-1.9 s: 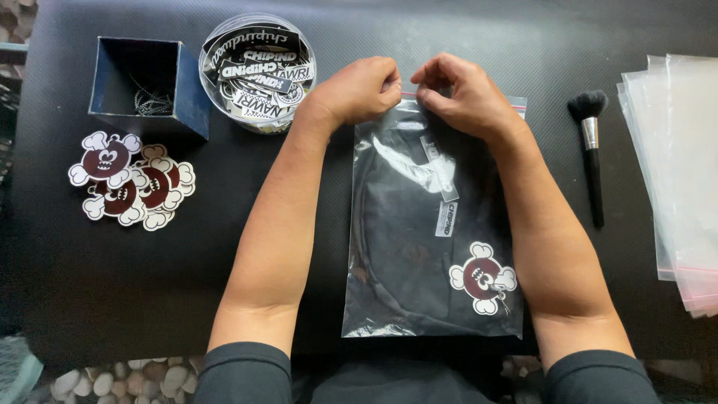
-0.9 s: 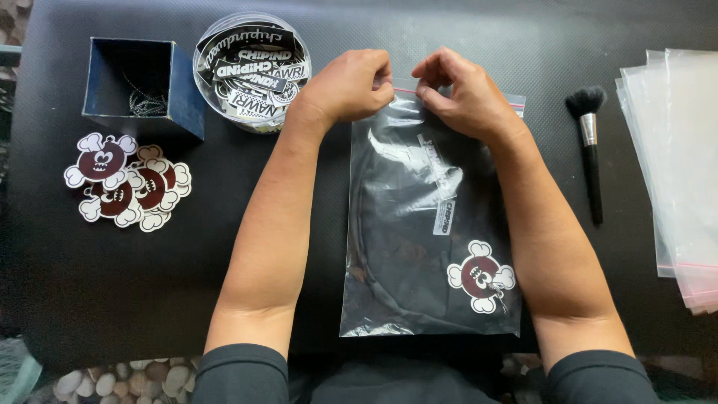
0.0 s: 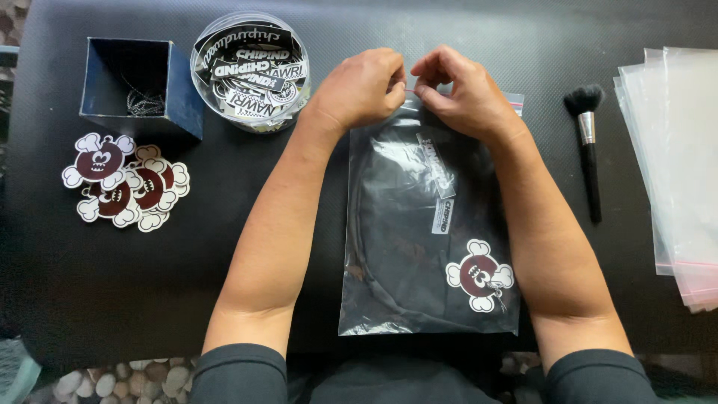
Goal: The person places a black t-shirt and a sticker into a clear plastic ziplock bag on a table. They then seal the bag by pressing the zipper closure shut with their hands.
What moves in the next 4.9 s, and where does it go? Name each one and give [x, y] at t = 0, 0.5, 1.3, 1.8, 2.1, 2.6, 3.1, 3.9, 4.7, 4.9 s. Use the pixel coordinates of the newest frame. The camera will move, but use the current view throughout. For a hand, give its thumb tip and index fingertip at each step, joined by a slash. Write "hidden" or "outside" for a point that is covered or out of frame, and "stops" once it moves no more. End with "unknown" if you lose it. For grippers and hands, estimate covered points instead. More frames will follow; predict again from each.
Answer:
left hand: [397, 86]/[394, 87] [399, 86]/[394, 88] [397, 89]/[393, 89] [394, 89]/[392, 89] [392, 87]/[390, 90] [413, 91]/[407, 85] [414, 91]/[408, 92] [417, 90]/[408, 92] [412, 85]/[403, 90] [406, 86]/[401, 90]
right hand: [421, 89]/[417, 76] [414, 91]/[408, 76] [417, 91]/[410, 73] [425, 95]/[419, 79] [428, 93]/[420, 73] [425, 93]/[423, 73] [442, 94]/[432, 81] [445, 90]/[430, 78] [464, 87]/[453, 78] [474, 88]/[462, 76]

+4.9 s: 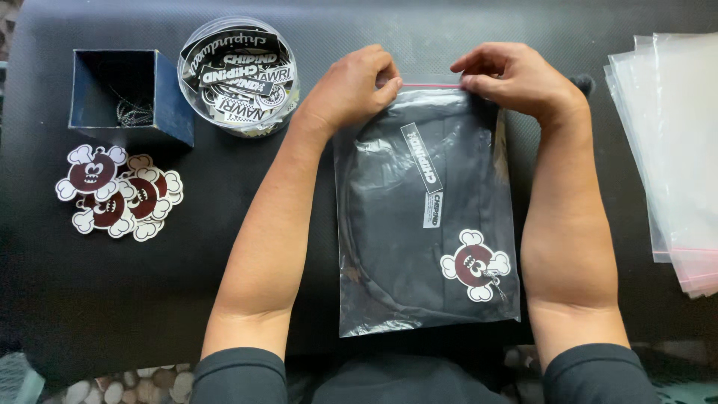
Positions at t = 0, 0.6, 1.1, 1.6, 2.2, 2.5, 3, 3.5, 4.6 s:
left hand: [395, 85]/[390, 88] [394, 84]/[387, 90] [392, 83]/[383, 88] [390, 82]/[384, 86] [389, 80]/[382, 83] [390, 76]/[380, 81] [389, 74]/[382, 75] [376, 81]/[383, 69] [439, 73]/[432, 75]
right hand: [464, 83]/[452, 71] [466, 86]/[455, 75] [471, 86]/[460, 75] [484, 85]/[473, 66] [492, 80]/[486, 65] [491, 72]/[489, 54] [484, 71]/[487, 73] [487, 75]/[484, 62] [471, 72]/[467, 76]

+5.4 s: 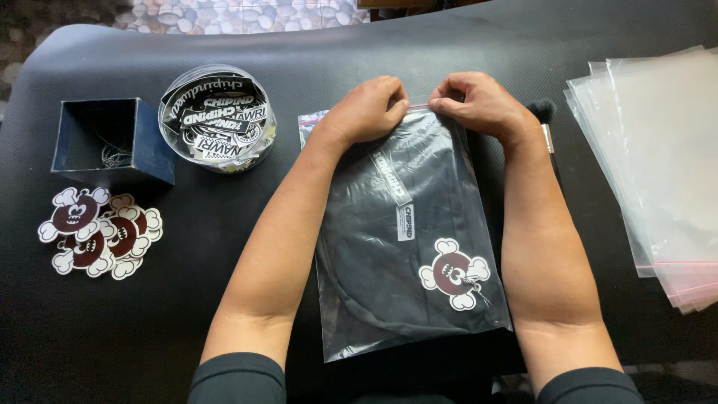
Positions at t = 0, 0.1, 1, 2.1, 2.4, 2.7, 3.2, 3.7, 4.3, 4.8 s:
right hand: [434, 104]/[433, 108] [434, 105]/[434, 108] [432, 110]/[433, 106] [424, 109]/[425, 108] [423, 113]/[427, 107] [422, 107]/[427, 106] [420, 110]/[421, 109] [421, 109]/[421, 107] [430, 107]/[431, 107] [430, 105]/[432, 106]

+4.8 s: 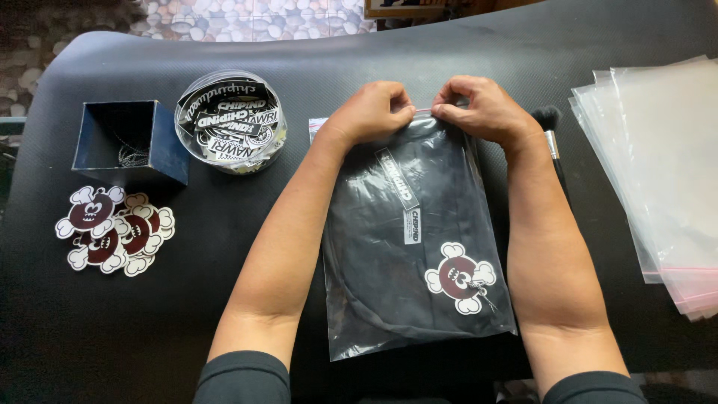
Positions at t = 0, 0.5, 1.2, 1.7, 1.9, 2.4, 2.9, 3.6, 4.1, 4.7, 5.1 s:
left hand: [412, 112]/[407, 115] [405, 112]/[403, 114] [415, 110]/[410, 110] [415, 110]/[409, 111] [421, 109]/[413, 107] [424, 110]/[417, 113] [391, 111]/[389, 117] [395, 111]/[393, 117] [382, 108]/[395, 102] [367, 112]/[367, 113] [370, 107]/[366, 113]

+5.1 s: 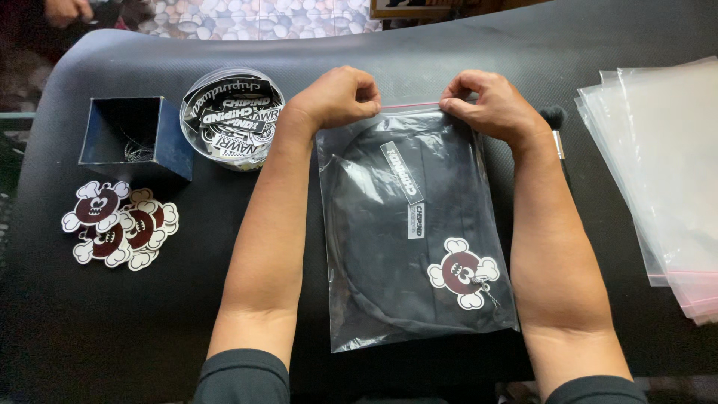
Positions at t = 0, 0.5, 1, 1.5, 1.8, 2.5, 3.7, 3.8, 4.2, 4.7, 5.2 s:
left hand: [374, 106]/[370, 111] [359, 105]/[354, 109] [356, 100]/[360, 105] [362, 101]/[367, 104] [368, 110]/[369, 100] [371, 107]/[368, 108] [371, 102]/[365, 103] [375, 102]/[372, 95] [392, 99]/[389, 100] stops
right hand: [447, 104]/[446, 106] [448, 104]/[448, 108] [448, 104]/[448, 109] [415, 107]/[408, 87] [412, 109]/[407, 99] [412, 107]/[413, 108] [416, 101]/[420, 101] stops

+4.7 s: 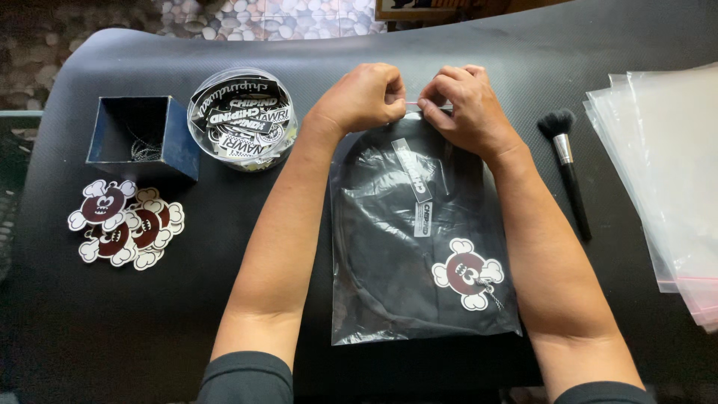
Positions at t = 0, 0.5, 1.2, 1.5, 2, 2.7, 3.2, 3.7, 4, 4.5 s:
left hand: [397, 103]/[396, 104] [395, 102]/[394, 104] [410, 105]/[406, 104] [412, 106]/[406, 104] [405, 105]/[401, 105] [396, 104]/[393, 106] [386, 102]/[387, 104] [388, 99]/[387, 102] [378, 101]/[377, 102] [371, 99]/[368, 101]

